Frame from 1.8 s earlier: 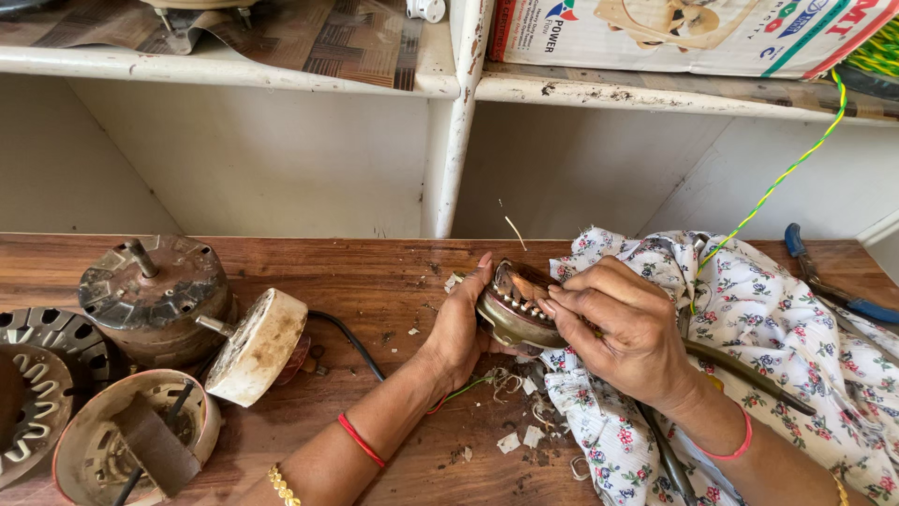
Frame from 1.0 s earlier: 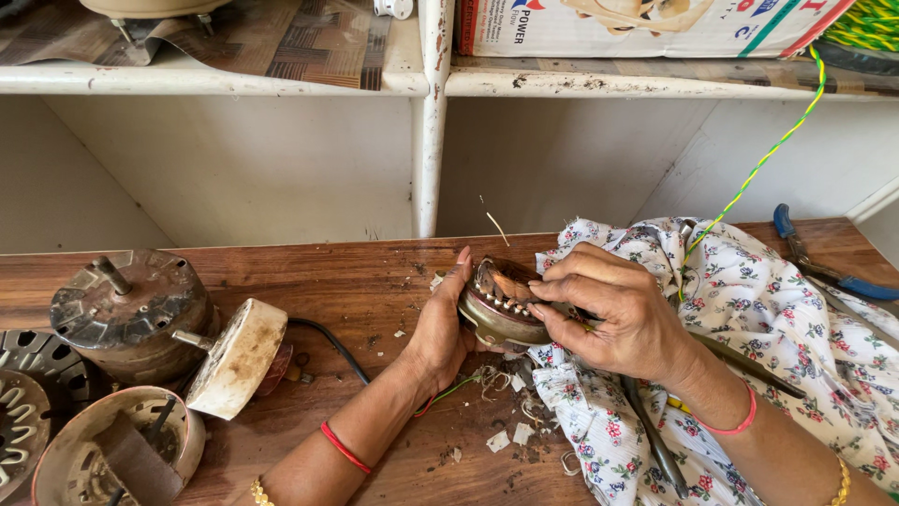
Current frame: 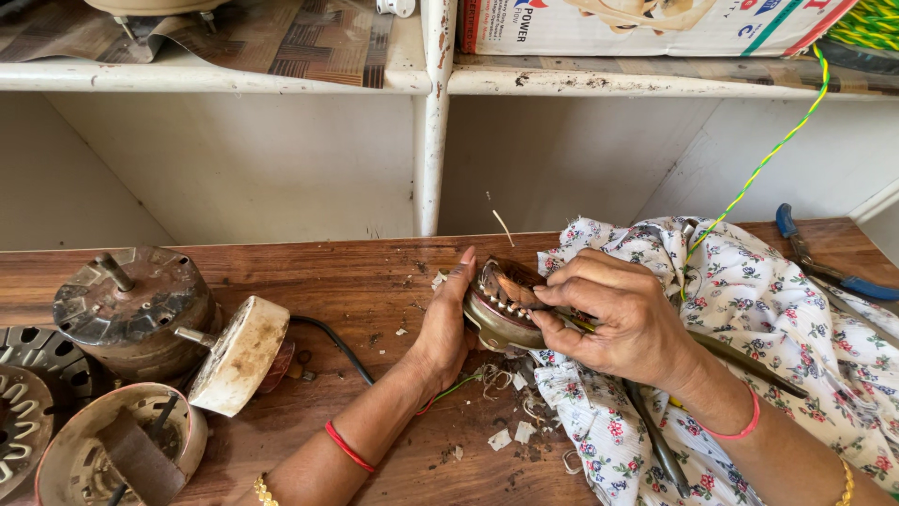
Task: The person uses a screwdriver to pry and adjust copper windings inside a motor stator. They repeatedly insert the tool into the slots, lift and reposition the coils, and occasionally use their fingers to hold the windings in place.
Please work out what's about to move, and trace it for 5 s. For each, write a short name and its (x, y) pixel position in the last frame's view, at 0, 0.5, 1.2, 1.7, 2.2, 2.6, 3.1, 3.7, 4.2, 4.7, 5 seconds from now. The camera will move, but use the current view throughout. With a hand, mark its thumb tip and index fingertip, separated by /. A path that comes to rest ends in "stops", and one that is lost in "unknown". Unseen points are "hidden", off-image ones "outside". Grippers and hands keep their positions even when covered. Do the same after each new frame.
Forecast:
left hand: (465, 259)/(474, 248) (467, 261)/(473, 251) (465, 261)/(476, 251) (465, 262)/(480, 250) (465, 259)/(483, 262) (462, 260)/(480, 257) (462, 261)/(481, 252) (452, 251)/(507, 275) (453, 250)/(506, 274) (454, 258)/(469, 262) (453, 254)/(480, 265)
right hand: (540, 320)/(547, 299) (543, 311)/(544, 293) (518, 337)/(520, 303) (520, 316)/(519, 304) (518, 314)/(522, 305) (526, 311)/(526, 302) (533, 305)/(532, 293) (528, 323)/(520, 293) (529, 319)/(519, 295) (529, 321)/(524, 304) (533, 311)/(530, 297)

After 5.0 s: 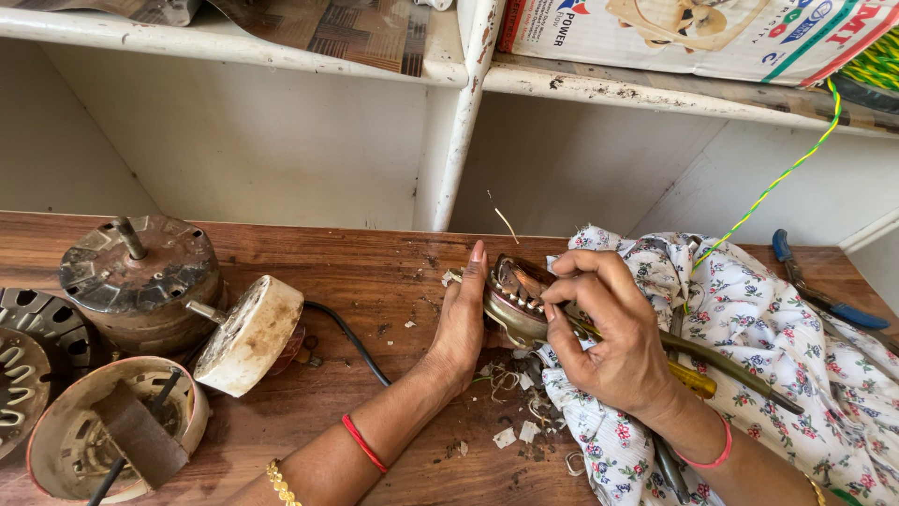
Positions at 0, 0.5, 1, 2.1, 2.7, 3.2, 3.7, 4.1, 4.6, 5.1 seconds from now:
motor stator with copper windings: (518, 299) (516, 298) (459, 259) (493, 284) (499, 287) (506, 290) (506, 289) (505, 289) (498, 289) (496, 291)
yellow-handled screwdriver: (662, 363) (662, 363) (636, 343) (680, 328) (680, 304) (681, 300) (670, 295) (678, 296) (674, 292) (667, 289)
left hand: (472, 250)/(492, 264) (470, 250)/(481, 267) (394, 233)/(417, 222) (441, 240)/(459, 257) (452, 236)/(456, 270) (467, 240)/(474, 264) (469, 241)/(469, 245) (468, 241)/(469, 259) (452, 239)/(451, 269) (449, 243)/(449, 262)
right hand: (553, 313)/(553, 298) (552, 313)/(548, 304) (525, 326)/(536, 299) (552, 310)/(549, 285) (562, 309)/(548, 281) (557, 309)/(548, 293) (554, 307)/(557, 299) (561, 315)/(554, 301) (572, 307)/(565, 298) (557, 311)/(559, 299)

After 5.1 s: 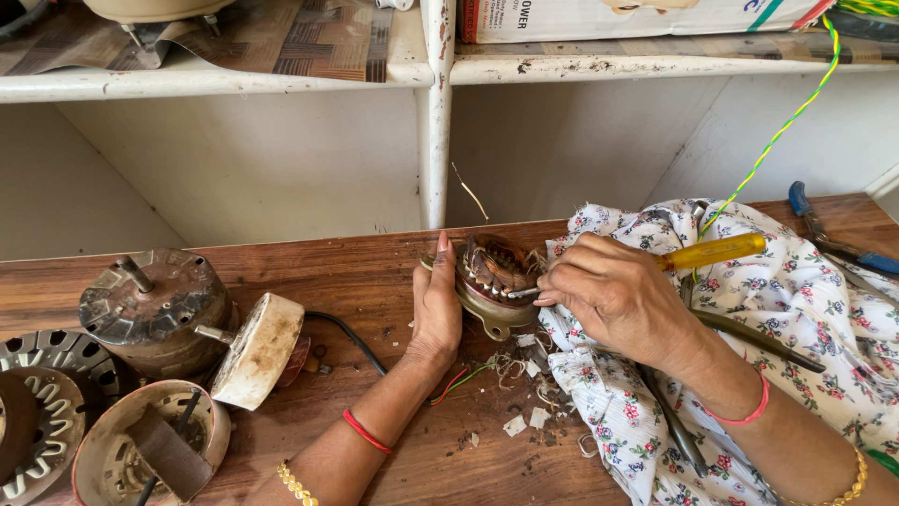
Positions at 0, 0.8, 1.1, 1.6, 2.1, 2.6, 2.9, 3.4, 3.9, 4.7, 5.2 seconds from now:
motor stator with copper windings: (497, 282) (482, 281) (484, 281) (484, 281) (487, 282) (486, 284) (486, 282) (492, 292) (492, 294) (522, 287) (527, 276)
yellow-handled screwdriver: (655, 264) (639, 334) (621, 338) (621, 338) (621, 336) (618, 336) (634, 318) (671, 334) stops
left hand: (442, 242)/(449, 259) (416, 242)/(451, 248) (417, 244)/(448, 251) (417, 244)/(456, 249) (415, 247)/(444, 263) (416, 249)/(449, 259) (417, 246)/(445, 244) (430, 245)/(460, 257) (431, 243)/(465, 255) (462, 260)/(516, 258) (479, 285)/(519, 257)
right hand: (550, 298)/(550, 287) (527, 310)/(534, 308) (524, 310)/(534, 309) (526, 310)/(536, 309) (528, 307)/(534, 300) (522, 302)/(526, 295) (573, 274)/(581, 270) (512, 310)/(521, 280) (526, 297)/(521, 277) (522, 334)/(541, 256) (528, 319)/(547, 248)

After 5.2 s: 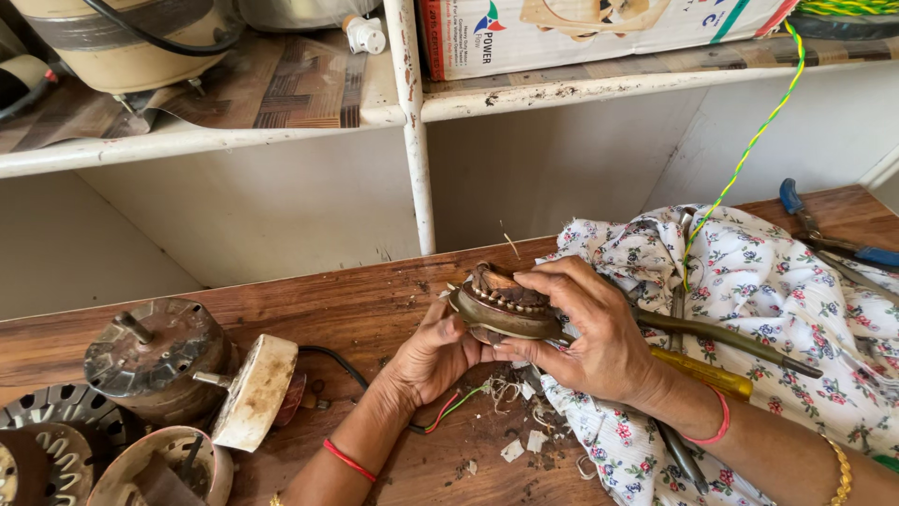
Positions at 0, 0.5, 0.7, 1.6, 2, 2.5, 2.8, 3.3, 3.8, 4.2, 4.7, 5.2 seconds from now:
left hand: (458, 320)/(502, 284) (506, 336)/(508, 298) (507, 337)/(505, 299) (511, 346)/(510, 304) (512, 347)/(509, 300) (513, 346)/(512, 305) (515, 348)/(513, 305) (515, 349)/(513, 306) (517, 351)/(514, 306) (518, 352)/(514, 302) (512, 341)/(509, 300) (505, 331)/(504, 297)
right hand: (511, 349)/(523, 277) (510, 349)/(515, 279) (535, 321)/(518, 278) (523, 315)/(520, 290) (532, 307)/(521, 289) (527, 317)/(522, 291) (526, 316)/(523, 293) (525, 318)/(524, 295) (524, 317)/(525, 302) (544, 312)/(530, 296) (536, 307)/(522, 287) (527, 306)/(523, 274)

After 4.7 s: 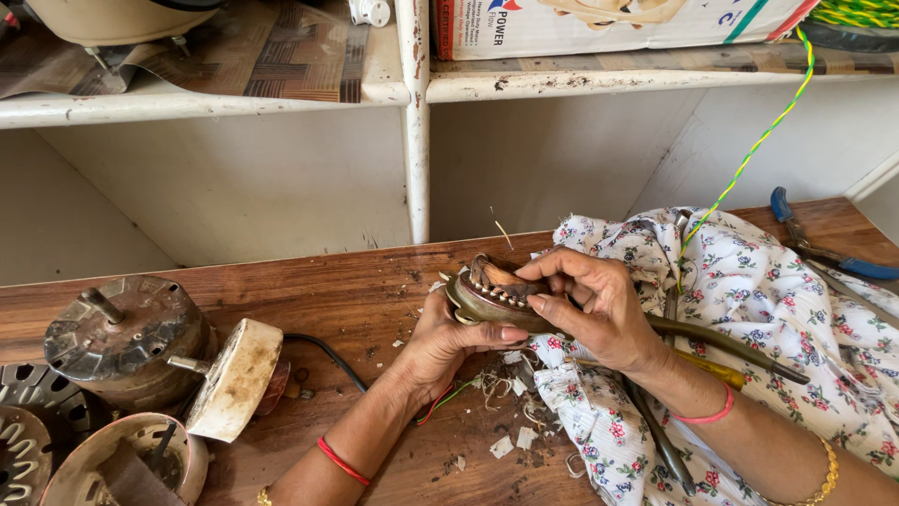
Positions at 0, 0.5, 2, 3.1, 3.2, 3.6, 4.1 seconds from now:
left hand: (510, 334)/(506, 292) (503, 324)/(502, 289) (486, 309)/(495, 276) (453, 287)/(499, 285) (453, 290)/(499, 288) stops
right hand: (536, 301)/(522, 280) (527, 299)/(524, 267) (571, 264)/(549, 249) (527, 300)/(524, 279) (527, 298)/(524, 279) (532, 293)/(526, 283) (537, 285)/(538, 284)

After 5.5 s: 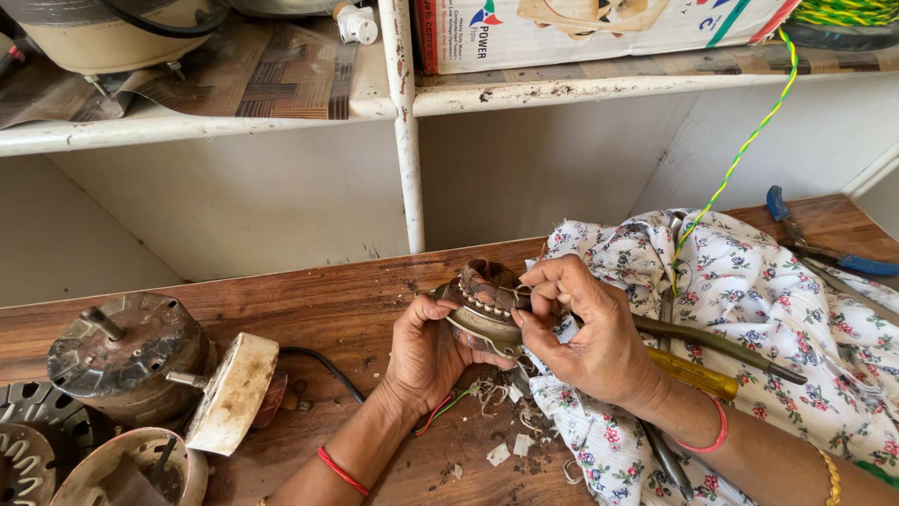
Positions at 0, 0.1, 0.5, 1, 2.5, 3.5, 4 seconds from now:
yellow-handled screwdriver: (648, 354) (648, 354) (648, 354) (648, 354) (633, 342) stops
left hand: (443, 298)/(492, 301) (443, 301)/(493, 301) (442, 302)/(489, 302) (446, 303)/(489, 301) (417, 271)/(461, 264) stops
right hand: (521, 316)/(529, 283) (523, 317)/(528, 282) (525, 321)/(525, 286) (520, 325)/(524, 291) (553, 291)/(564, 285) (520, 331)/(545, 327) (517, 327)/(546, 331)

